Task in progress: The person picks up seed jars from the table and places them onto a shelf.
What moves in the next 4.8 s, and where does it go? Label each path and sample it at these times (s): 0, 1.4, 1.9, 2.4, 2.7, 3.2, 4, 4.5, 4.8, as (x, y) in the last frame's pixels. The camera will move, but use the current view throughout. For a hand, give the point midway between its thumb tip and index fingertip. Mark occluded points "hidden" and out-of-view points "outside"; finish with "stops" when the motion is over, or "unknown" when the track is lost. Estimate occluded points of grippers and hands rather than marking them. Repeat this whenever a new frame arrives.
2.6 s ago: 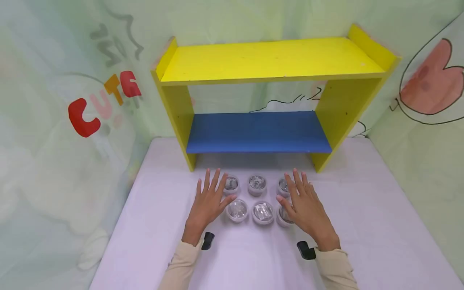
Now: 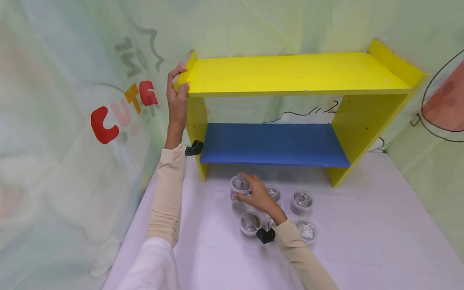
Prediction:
clear seed jar with purple label: (240, 188) (242, 156) (237, 145) (227, 92) (219, 74) (214, 73) stops
right hand: (248, 184) (253, 150) (251, 140) (242, 91) (231, 72) (226, 70) (232, 72) (233, 73) (238, 77)

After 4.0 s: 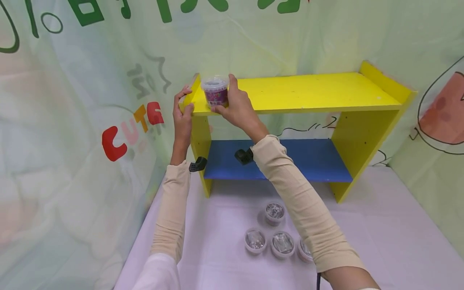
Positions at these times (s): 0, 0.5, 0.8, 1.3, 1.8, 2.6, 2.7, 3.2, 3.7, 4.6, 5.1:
clear seed jar with purple label: (274, 213) (274, 213) (274, 213) (274, 213) (274, 213) (274, 213) (274, 213) (274, 213) (275, 213) (277, 201) (280, 192)
right hand: (232, 92) (233, 92) (237, 96) (254, 103) (266, 139) (281, 186) (283, 191) (287, 207) (284, 210) (286, 198) (288, 187)

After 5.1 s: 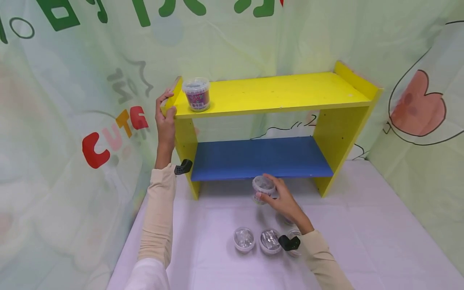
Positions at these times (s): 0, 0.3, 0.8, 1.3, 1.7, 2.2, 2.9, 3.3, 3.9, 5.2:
clear seed jar with purple label: (264, 189) (265, 186) (264, 180) (268, 151) (271, 116) (269, 100) (266, 94) (266, 94) (264, 91) (263, 91)
right hand: (272, 184) (272, 182) (273, 175) (279, 147) (282, 113) (283, 95) (279, 90) (277, 96) (275, 94) (276, 98)

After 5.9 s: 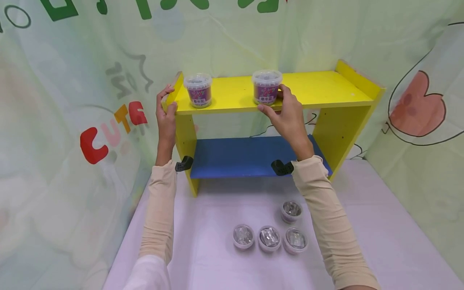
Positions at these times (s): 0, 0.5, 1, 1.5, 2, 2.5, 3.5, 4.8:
right hand: (278, 96) (279, 99) (281, 102) (282, 104) (281, 105) (283, 110) (297, 126) (298, 211)

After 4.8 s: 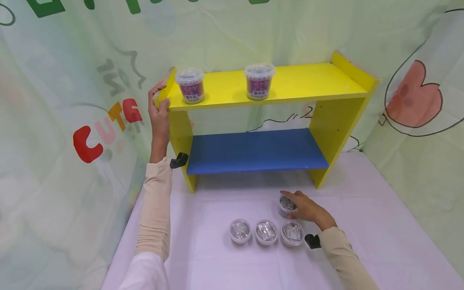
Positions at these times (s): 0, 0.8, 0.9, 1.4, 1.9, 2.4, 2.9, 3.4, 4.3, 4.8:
clear seed jar with purple label: (288, 206) (288, 193) (289, 191) (293, 184) (300, 171) (311, 158) (328, 132) (345, 91) (342, 76) (341, 75)
right hand: (295, 205) (295, 188) (296, 186) (300, 175) (318, 159) (322, 149) (341, 122) (360, 90) (356, 74) (353, 75)

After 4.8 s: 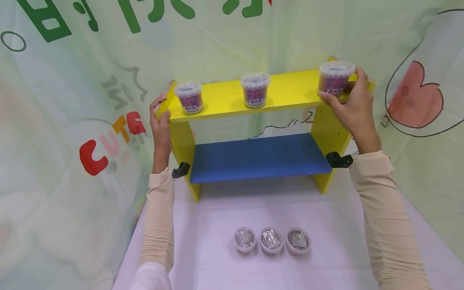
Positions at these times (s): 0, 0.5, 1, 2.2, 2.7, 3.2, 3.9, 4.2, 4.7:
right hand: (347, 79) (348, 79) (347, 89) (296, 168) (254, 231) (252, 240) (250, 238) (249, 238) (248, 230)

